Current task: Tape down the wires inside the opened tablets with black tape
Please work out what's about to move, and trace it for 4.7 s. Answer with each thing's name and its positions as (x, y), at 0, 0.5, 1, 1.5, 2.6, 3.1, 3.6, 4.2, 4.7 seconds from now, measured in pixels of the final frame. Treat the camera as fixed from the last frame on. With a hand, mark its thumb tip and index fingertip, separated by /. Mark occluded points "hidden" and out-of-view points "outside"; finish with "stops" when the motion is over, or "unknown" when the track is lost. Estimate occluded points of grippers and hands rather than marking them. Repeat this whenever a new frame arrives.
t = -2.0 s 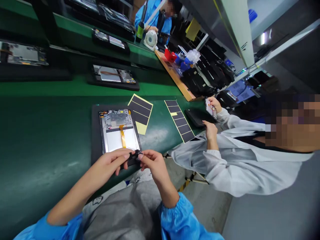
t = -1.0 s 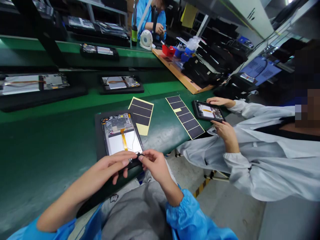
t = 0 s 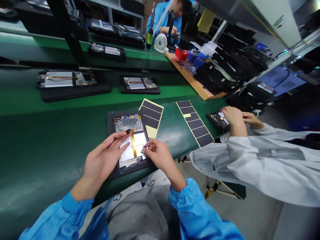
piece of black tape: (129, 131) (124, 124) (131, 120) (155, 144) (136, 132) (136, 132) (136, 132) (127, 137) (134, 162)
left hand: (114, 137)/(123, 133) (110, 126)/(119, 124) (112, 121)/(116, 123) (144, 146)/(151, 142) (127, 140)/(133, 134) (128, 139)/(133, 134) (127, 139)/(133, 134) (120, 142)/(125, 140) (113, 168)/(123, 159)
right hand: (142, 151)/(143, 149) (148, 141)/(144, 136) (121, 154)/(129, 158) (157, 157)/(153, 154) (145, 163)/(143, 161) (147, 156)/(147, 162) (148, 157)/(149, 159) (155, 152)/(156, 145) (138, 155)/(138, 161)

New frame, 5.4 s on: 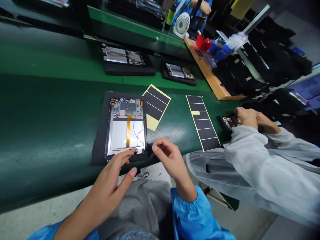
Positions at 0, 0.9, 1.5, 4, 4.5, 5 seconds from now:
left hand: (135, 169)/(135, 153) (136, 167)/(136, 154) (138, 165)/(139, 159) unknown
right hand: (152, 147)/(152, 151) (152, 157)/(151, 151) (143, 146)/(145, 151) (143, 143)/(147, 145) (142, 157)/(139, 149) (142, 158)/(141, 150)

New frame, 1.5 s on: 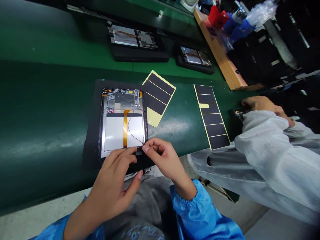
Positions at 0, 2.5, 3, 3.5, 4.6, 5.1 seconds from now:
right hand: (142, 147)/(145, 152) (143, 143)/(148, 144) (142, 160)/(138, 149) (142, 161)/(141, 151) (141, 162)/(142, 151) (143, 161)/(139, 152)

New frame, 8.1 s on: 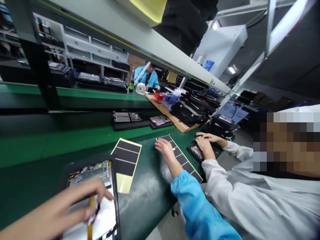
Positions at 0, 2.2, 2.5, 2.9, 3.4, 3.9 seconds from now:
opened tablet on black foam pad: (127, 118) (151, 110) (159, 160) (155, 167) stops
opened tablet on black foam pad: (160, 121) (147, 127) (163, 196) (158, 211) hidden hidden
piece of black tape: hidden hidden (132, 177) (84, 237) hidden hidden
left hand: (95, 204)/(101, 197) (128, 109)/(130, 110) (132, 172)/(134, 168) (88, 222)/(121, 207) outside outside

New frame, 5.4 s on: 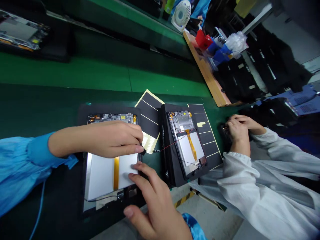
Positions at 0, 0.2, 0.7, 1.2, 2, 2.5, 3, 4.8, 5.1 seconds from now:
opened tablet on black foam pad: (113, 161) (113, 161) (113, 161) (113, 161) (113, 161) (113, 161) (113, 161) outside hidden
piece of black tape: hidden hidden hidden hidden hidden hidden hidden (56, 71) (106, 105)
left hand: (142, 148)/(136, 153) (139, 147)/(130, 152) (137, 158)/(132, 164) (143, 145)/(135, 150) (143, 137)/(135, 143) (117, 103)/(130, 118) (118, 114)/(127, 118) (41, 54)/(90, 89) (110, 103)/(117, 114)
right hand: (124, 212)/(129, 177) (130, 200)/(128, 175) (131, 197)/(128, 175) (142, 170)/(136, 168) (139, 152)/(139, 152) (133, 168)/(136, 151) (122, 186)/(132, 154) outside (90, 116)/(104, 106)

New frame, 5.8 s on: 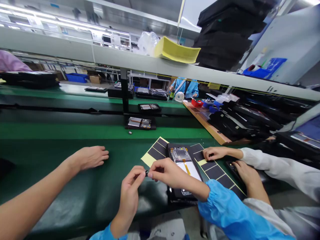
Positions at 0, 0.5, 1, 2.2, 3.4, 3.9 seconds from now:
opened tablet on black foam pad: hidden hidden hidden hidden (143, 128) (137, 123)
piece of black tape: (147, 173) (166, 142) (171, 145) (162, 177) (158, 197) hidden
left hand: (145, 173)/(144, 177) (141, 165)/(144, 169) (130, 166)/(134, 169) (143, 187)/(152, 186) (143, 216)/(156, 201) (127, 120)/(127, 121)
right hand: (147, 176)/(149, 180) (166, 141)/(160, 149) (174, 142)/(165, 151) (167, 175)/(164, 186) (163, 196)/(162, 200) (153, 122)/(153, 122)

